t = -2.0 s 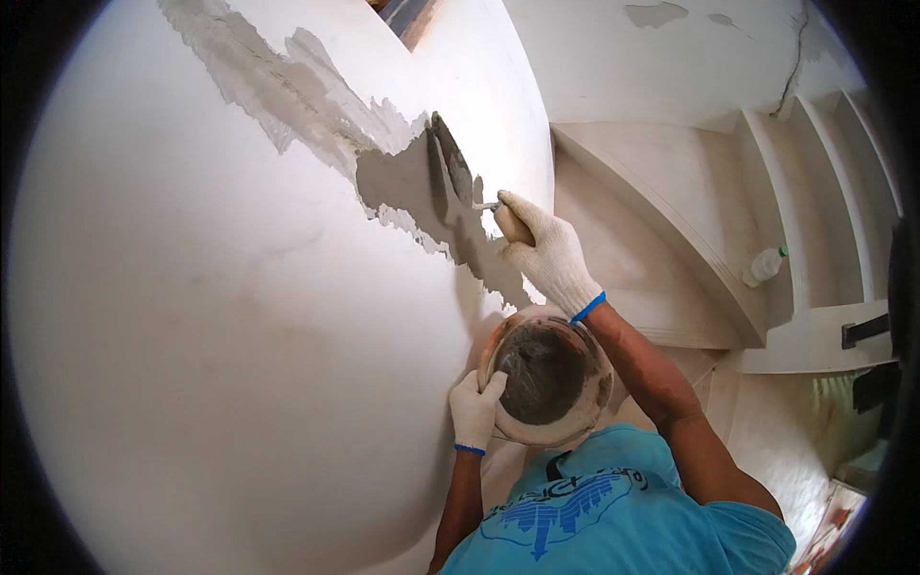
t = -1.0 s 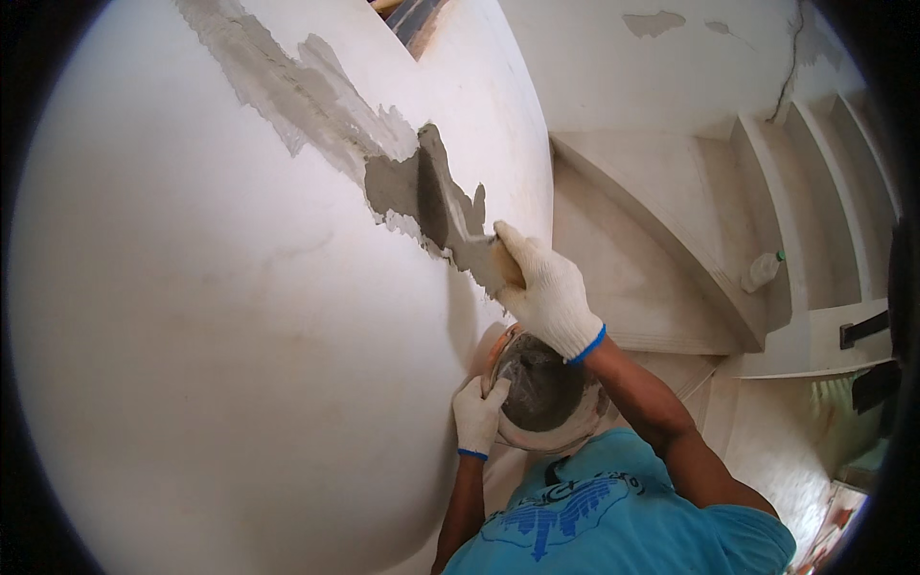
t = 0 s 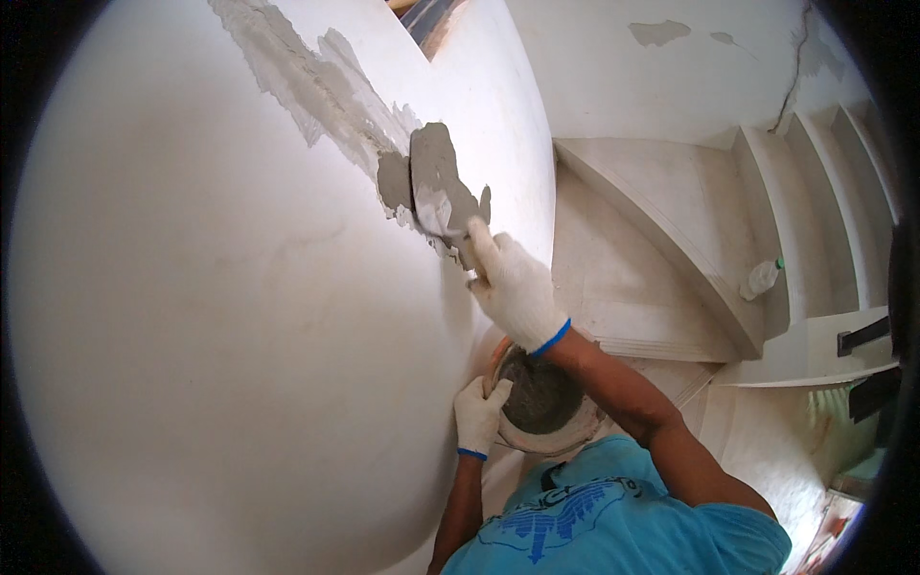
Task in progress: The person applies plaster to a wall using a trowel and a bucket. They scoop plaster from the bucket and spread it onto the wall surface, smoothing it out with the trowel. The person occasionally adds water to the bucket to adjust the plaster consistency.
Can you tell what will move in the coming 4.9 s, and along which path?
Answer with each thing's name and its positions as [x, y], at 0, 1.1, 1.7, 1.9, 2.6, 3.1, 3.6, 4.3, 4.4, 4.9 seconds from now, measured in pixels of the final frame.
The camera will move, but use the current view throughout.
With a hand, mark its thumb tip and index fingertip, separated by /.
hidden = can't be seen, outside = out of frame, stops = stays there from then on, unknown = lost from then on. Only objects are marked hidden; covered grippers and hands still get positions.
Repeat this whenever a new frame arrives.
metal trowel with wooden handle: [436, 211] [426, 259] [475, 251] [459, 275] [472, 259] [444, 282] [436, 291] [428, 266] [434, 256] [442, 283]
orange plaster bucket: [545, 392] [544, 403] [543, 408] [542, 411] stops
right hand: [479, 283]/[478, 222] [493, 331]/[477, 272] [499, 315]/[506, 267] [496, 345]/[499, 292] [504, 330]/[510, 276] [491, 353]/[489, 294] [485, 362]/[481, 303] [483, 344]/[472, 278] [484, 335]/[480, 266] [495, 357]/[486, 294]

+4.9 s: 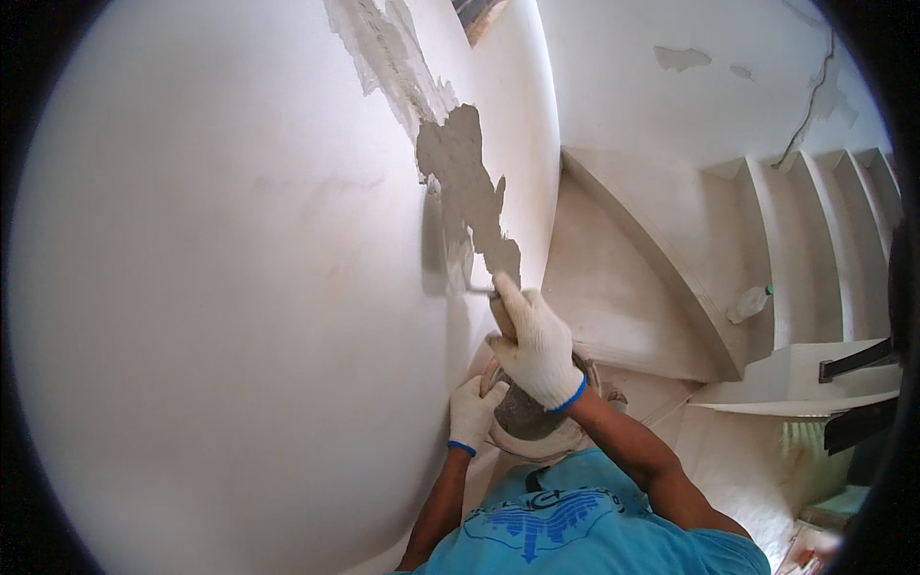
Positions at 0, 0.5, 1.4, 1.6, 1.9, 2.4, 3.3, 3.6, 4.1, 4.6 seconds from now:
metal trowel with wooden handle: [457, 259] [457, 280] [653, 364] [660, 384] [650, 355] [612, 355] [553, 381] [538, 383] [543, 394] [536, 393]
orange plaster bucket: [535, 408] [535, 406] [543, 393] [542, 395] [541, 389] [565, 364] [558, 369] [551, 372] stops
left hand: [503, 385]/[498, 395] [507, 380]/[503, 386] [509, 380]/[502, 392] [506, 381]/[503, 391] [502, 381]/[498, 391] [527, 360]/[516, 373] [516, 363]/[506, 362] [509, 370]/[501, 363] [504, 375]/[496, 369] [496, 380]/[489, 376]
right hand: [500, 339]/[501, 273] [498, 355]/[497, 292] [654, 428]/[656, 394] [662, 435]/[659, 413] [670, 417]/[653, 384] [675, 377]/[650, 345] [628, 379]/[599, 367] [612, 385]/[585, 372] [595, 401]/[595, 383] [572, 411]/[572, 399]

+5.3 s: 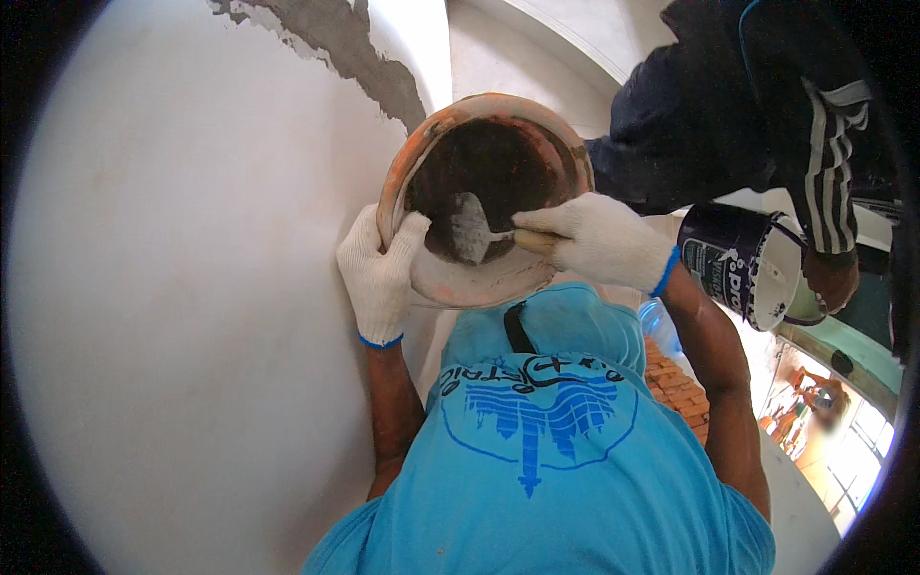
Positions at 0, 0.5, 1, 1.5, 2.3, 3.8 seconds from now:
metal trowel with wooden handle: [474, 231] [477, 211] [504, 227] [510, 232] [500, 209] [511, 232]
orange plaster bucket: [486, 200] [490, 201] [492, 201] [483, 203] [493, 211] [529, 212]
left hand: [419, 216]/[408, 224] [416, 219]/[412, 221] [415, 218]/[409, 222] [416, 217]/[407, 219] [428, 219]/[418, 222] [495, 190]/[469, 189]
right hand: [534, 240]/[525, 221] [535, 222]/[527, 208] [559, 239]/[555, 229] [563, 244]/[564, 238] [580, 223]/[574, 204] [566, 230]/[560, 222]

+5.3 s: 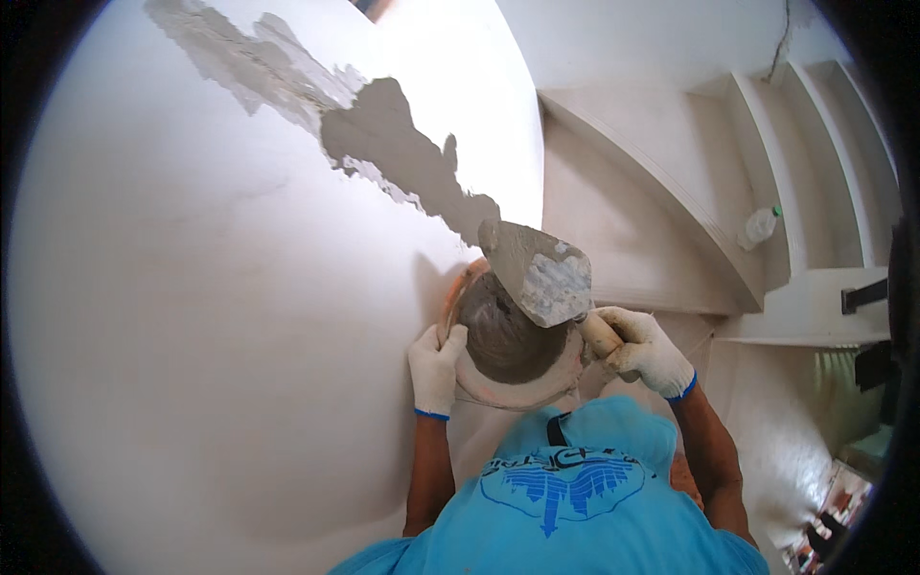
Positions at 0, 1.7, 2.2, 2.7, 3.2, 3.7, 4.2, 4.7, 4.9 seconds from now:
metal trowel with wooden handle: [551, 285] [409, 185] [364, 177] [393, 189] [404, 176] [384, 173] [358, 161] [376, 198] [368, 168]
orange plaster bucket: [515, 333] [517, 353] stops
left hand: [460, 327]/[459, 344] [479, 338]/[473, 342] [480, 338]/[475, 339] stops
right hand: [612, 362]/[583, 324] [450, 263]/[451, 202] [428, 268]/[422, 201] [441, 277]/[442, 213] [443, 261]/[447, 193] [435, 263]/[430, 188] [422, 247]/[415, 184] [450, 279]/[434, 211] [442, 258]/[429, 187]

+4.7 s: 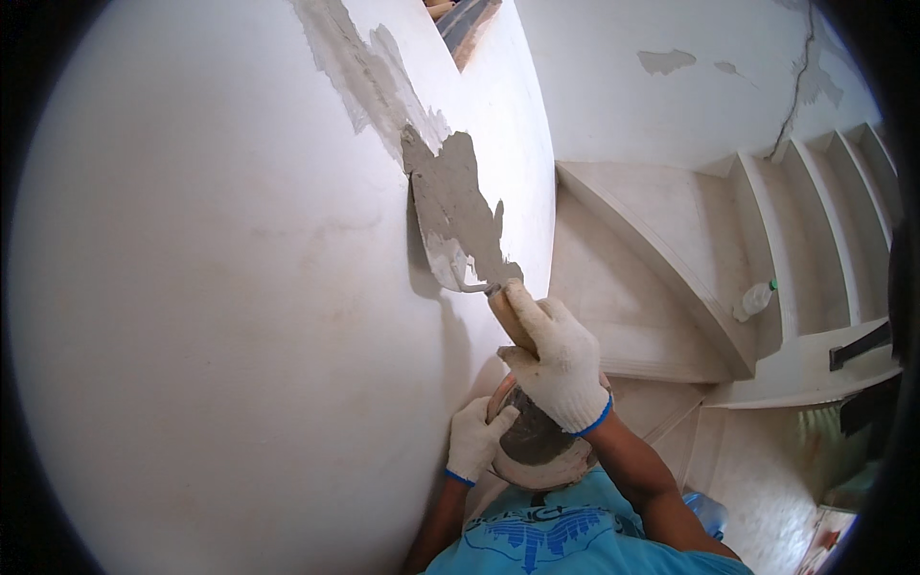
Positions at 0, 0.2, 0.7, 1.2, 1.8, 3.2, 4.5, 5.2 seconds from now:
metal trowel with wooden handle: [444, 256] [443, 223] [470, 245] [446, 247] [432, 250] [433, 253] [463, 250] [442, 227]
right hand: [508, 348]/[509, 279] [504, 327]/[509, 254] [512, 341]/[524, 277] [489, 344]/[498, 279] [480, 350]/[489, 286] [491, 353]/[500, 283] [500, 353]/[514, 278] [489, 318]/[495, 261]

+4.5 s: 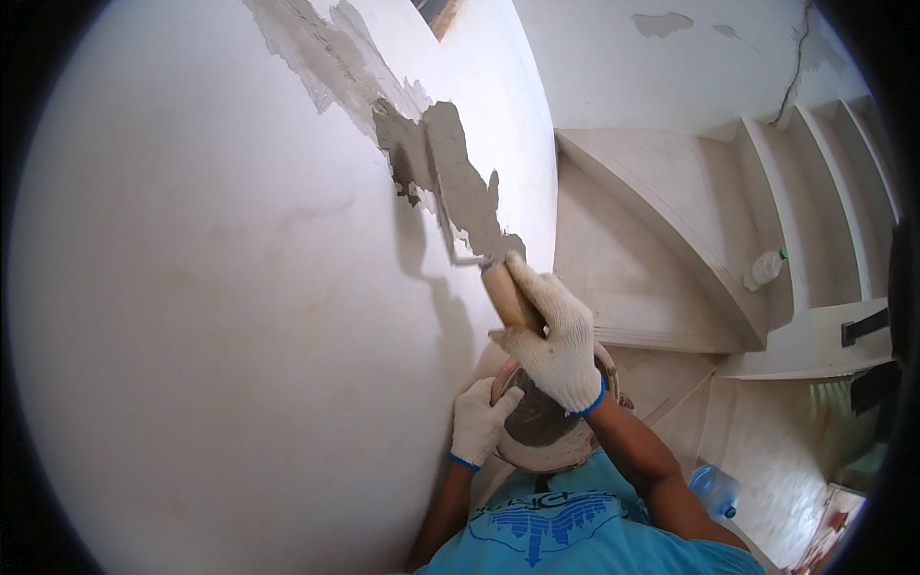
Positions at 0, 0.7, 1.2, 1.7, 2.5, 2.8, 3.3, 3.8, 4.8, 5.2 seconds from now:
metal trowel with wooden handle: [451, 227] [431, 204] [453, 205] [447, 238] [454, 219] [410, 245] [410, 236] [429, 242] [387, 136] [373, 167]
right hand: [498, 334]/[508, 254] [487, 297]/[488, 236] [507, 299]/[513, 232] [499, 332]/[507, 267] [494, 314]/[506, 250] [478, 342]/[481, 276] [478, 339]/[479, 274] [491, 349]/[495, 277] [455, 261]/[465, 171] [455, 293]/[449, 193]

